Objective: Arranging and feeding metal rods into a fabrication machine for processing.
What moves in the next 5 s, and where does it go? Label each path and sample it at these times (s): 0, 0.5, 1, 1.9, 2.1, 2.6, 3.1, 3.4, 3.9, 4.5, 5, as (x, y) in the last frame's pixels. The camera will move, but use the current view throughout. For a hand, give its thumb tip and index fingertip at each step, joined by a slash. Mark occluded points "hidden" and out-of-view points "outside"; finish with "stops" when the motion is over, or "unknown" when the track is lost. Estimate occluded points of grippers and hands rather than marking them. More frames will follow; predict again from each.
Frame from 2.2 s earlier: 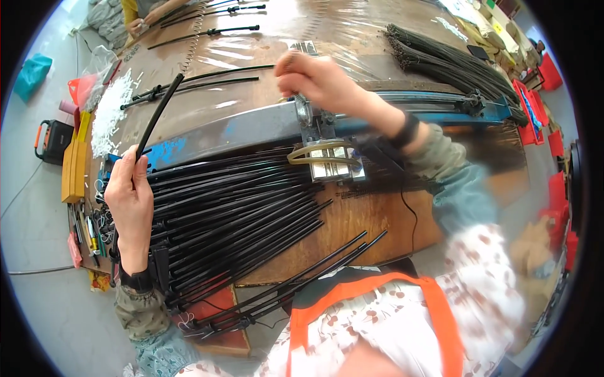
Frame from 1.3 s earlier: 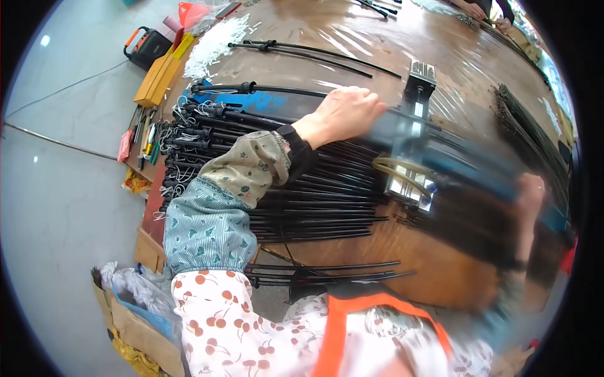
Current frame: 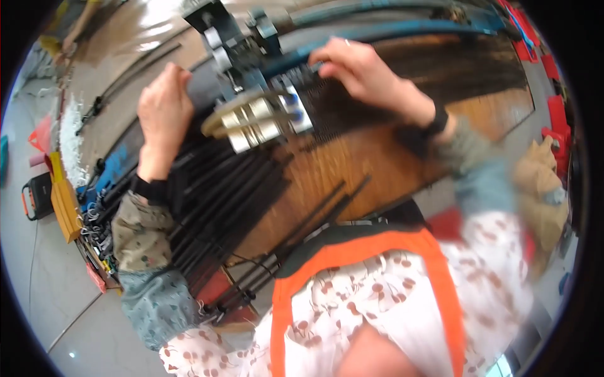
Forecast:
black tube with end fitting: (156, 113) (127, 103) (127, 103) (127, 103) (127, 103) hidden hidden hidden hidden hidden hidden
black tube with end fitting: (288, 238) (288, 238) (275, 227) (197, 76) (248, 33) (183, 63) (154, 123) (165, 126) (186, 141) (204, 179) (199, 171)
long thin coil spring: hidden hidden (416, 133) (434, 64) (437, 62) (412, 50) (393, 54) (385, 64) (396, 77) (399, 117) (386, 130)
left hand: (192, 73)/(184, 79) (228, 165)/(220, 161) (294, 218)/(290, 209) (242, 74)/(276, 37) (274, 44)/(315, 12) (202, 61)/(230, 22) (163, 121)/(183, 80) (171, 129)/(190, 91) (201, 145)/(216, 112) (232, 172)/(239, 168) (240, 168)/(251, 141)
right hand: (325, 74)/(320, 64) (353, 141)/(349, 136) (342, 171)/(338, 161) (410, 70)/(418, 43) (419, 54)/(425, 35) (391, 60)/(393, 26) (352, 68)/(351, 49) (349, 69)/(344, 65) (349, 86)/(353, 79) (354, 123)/(362, 110) (339, 142)/(336, 132)

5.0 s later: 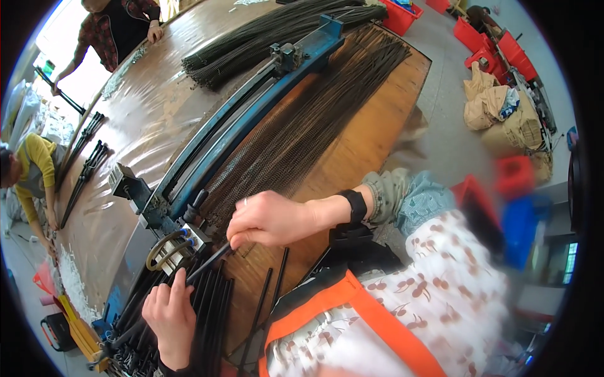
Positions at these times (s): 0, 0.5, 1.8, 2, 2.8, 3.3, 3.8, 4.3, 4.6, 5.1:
black tube with end fitting: (165, 298) (164, 275) (92, 317) (98, 280) (110, 271) (113, 265) (96, 264) (99, 259) (101, 256) (105, 250)
black tube with end fitting: (257, 318) (257, 318) (257, 318) (257, 318) (257, 318) (257, 318) (257, 318) (240, 353) (236, 348) (195, 287)
long thin coil spring: (274, 212) (263, 188) (183, 143) (231, 98) hidden hidden hidden hidden hidden hidden
left hand: (184, 289)/(179, 270) (171, 273)/(172, 249) (112, 290)/(106, 283) (129, 230)/(126, 231) (136, 229)/(135, 235) (137, 231)/(135, 238) (106, 253)/(101, 250) (257, 300)/(255, 306) (257, 306)/(254, 314) (199, 287)/(195, 273)
right hand: (238, 245)/(235, 237) (234, 221)/(216, 192) (230, 87)/(226, 88) (273, 58)/(272, 56) (247, 139)/(233, 134) (229, 197)/(213, 193) (276, 241)/(267, 240) (282, 257)/(253, 255) (266, 255)/(263, 250) (256, 219)/(238, 201)

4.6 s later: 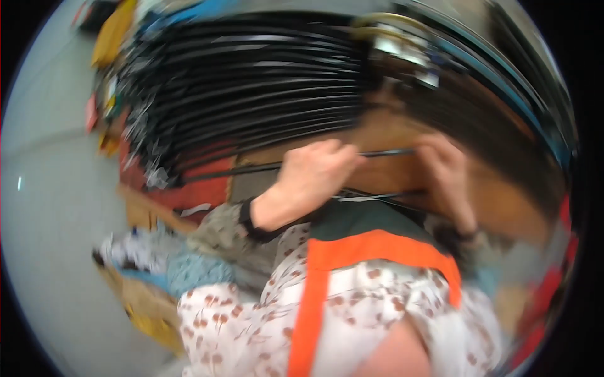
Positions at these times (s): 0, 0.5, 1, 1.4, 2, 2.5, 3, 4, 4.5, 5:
black tube with end fitting: (294, 164) (395, 82) (488, 41) (487, 18) (443, 2) outside outside outside outside outside
long thin coil spring: hidden (490, 142) (518, 140) (527, 144) (517, 126) (483, 45) outside (489, 60) hidden hidden
left hand: (355, 161)/(342, 162) (380, 86)/(399, 77) (455, 33)/(484, 44) (453, 22)/(480, 32) (406, 11)/(442, 15) outside outside outside outside outside
right hand: (419, 149)/(416, 142) (463, 131)/(483, 111) (514, 119)/(517, 118) (511, 135)/(521, 120) (498, 97)/(508, 84) (475, 43)/(470, 36) outside (540, 106)/(540, 103) (482, 103)/(487, 85) (463, 81)/(469, 73)

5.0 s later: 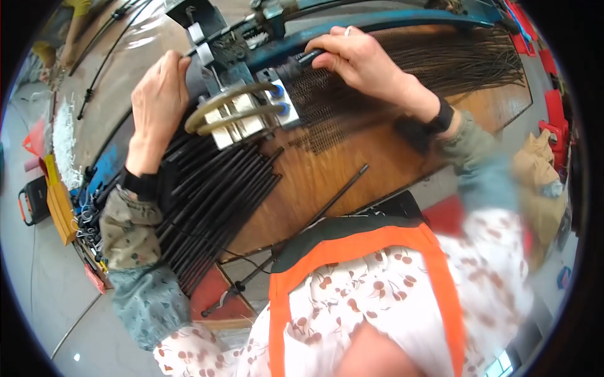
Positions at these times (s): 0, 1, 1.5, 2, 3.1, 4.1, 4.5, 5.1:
black tube with end fitting: (156, 92) (158, 40) (158, 40) (158, 40) hidden hidden hidden hidden
black tube with end fitting: (293, 238) (285, 195) (236, 185) (283, 31) (211, 48) (88, 196) (89, 182) (74, 163)
long thin coil spring: hidden (437, 127) (432, 143) (449, 71) (449, 61) (181, 44) (294, 12) (282, 18)
left hand: (186, 57)/(177, 66) (290, 206)/(291, 189) (283, 181)/(282, 175) (297, 41)/(321, 19) (247, 52)/(284, 22) (85, 203)/(77, 190) (96, 163)/(88, 144) (86, 141)/(82, 126)
right hand: (322, 66)/(322, 52) (351, 148)/(339, 138) (354, 161)/(335, 145) (429, 63)/(436, 34) (385, 55)/(395, 23) (173, 63)/(174, 57) outside outside

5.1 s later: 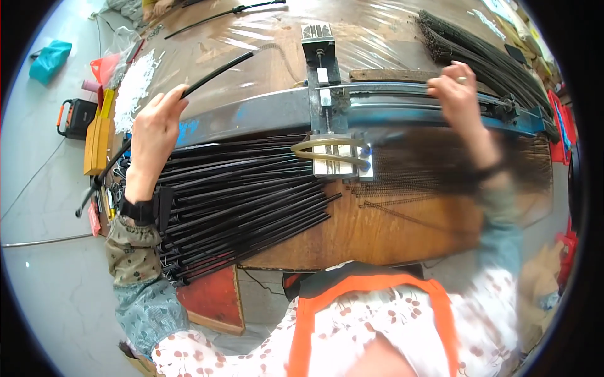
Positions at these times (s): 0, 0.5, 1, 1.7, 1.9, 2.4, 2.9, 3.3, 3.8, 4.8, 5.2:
black tube with end fitting: (160, 113) (216, 108) (231, 105) (250, 106) (260, 99) (226, 110) stops
black tube with end fitting: hidden hidden hidden hidden hidden (269, 246) (297, 263) (300, 264) stops
black tube with end fitting: hidden hidden hidden hidden hidden hidden hidden hidden (272, 247) (295, 256) (295, 256)
black tube with end fitting: hidden hidden hidden hidden hidden hidden hidden hidden hidden (275, 237) (292, 245)
long thin coil spring: (377, 87) (429, 90) hidden hidden hidden hidden hidden hidden hidden hidden hidden
long thin coil spring: hidden hidden hidden hidden hidden hidden (440, 224) (440, 220) (462, 217) stops
long thin coil spring: hidden hidden hidden hidden hidden hidden (433, 202) (433, 202) (432, 201) (454, 211) (454, 211)
left hand: (184, 103)/(186, 88) (288, 92)/(279, 93) (295, 95)/(290, 94) (289, 95)/(279, 98) (286, 86)/(278, 87) (295, 229)/(290, 226) (322, 249)/(320, 243) (338, 247)/(338, 240) (313, 232)/(306, 229) (304, 226)/(299, 222) (314, 240)/(310, 238)
right hand: (437, 87)/(436, 84) (490, 96)/(490, 92) (475, 112)/(471, 94) (395, 143)/(391, 133) (391, 160)/(394, 137) (378, 203)/(375, 199) (357, 236)/(360, 226) (364, 234)/(364, 224) (367, 214)/(358, 204) (363, 210)/(355, 200) (360, 227)/(356, 215)

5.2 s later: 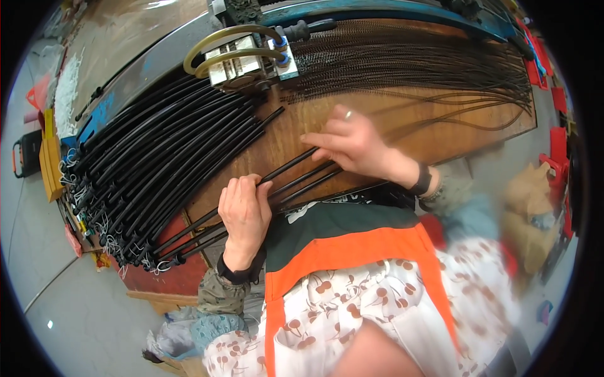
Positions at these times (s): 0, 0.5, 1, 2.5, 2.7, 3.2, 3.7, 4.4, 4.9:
black tube with end fitting: hidden hidden (210, 184) (244, 197) (247, 198) hidden hidden hidden hidden
black tube with end fitting: hidden hidden hidden (209, 182) (209, 182) (216, 192) (236, 200) hidden hidden
black tube with end fitting: hidden hidden hidden hidden hidden hidden (212, 177) (219, 185) (236, 184)
long thin coil spring: (420, 104) (432, 112) hidden hidden hidden hidden hidden hidden hidden
long thin coil spring: hidden (406, 89) (415, 105) hidden hidden hidden hidden hidden hidden
long thin coil spring: hidden hidden hidden hidden hidden (398, 90) (416, 106) hidden hidden
long thin coil spring: hidden hidden hidden hidden hidden hidden hidden (404, 84) (419, 101)
left hand: (266, 182)/(259, 181) (279, 179)/(276, 174) (248, 169)/(241, 167) (287, 173)/(282, 171) (295, 165)/(291, 159) (262, 164)/(253, 163) (286, 173)/(280, 173) (255, 162)/(250, 158) (271, 166)/(268, 162)
right hand: (317, 154)/(308, 141) (373, 93)/(362, 88) (309, 128)/(309, 118) (329, 155)/(322, 141) (331, 141)/(321, 126) (323, 116)/(315, 106) (319, 160)/(310, 146) (327, 104)/(319, 94) (323, 145)/(320, 132)

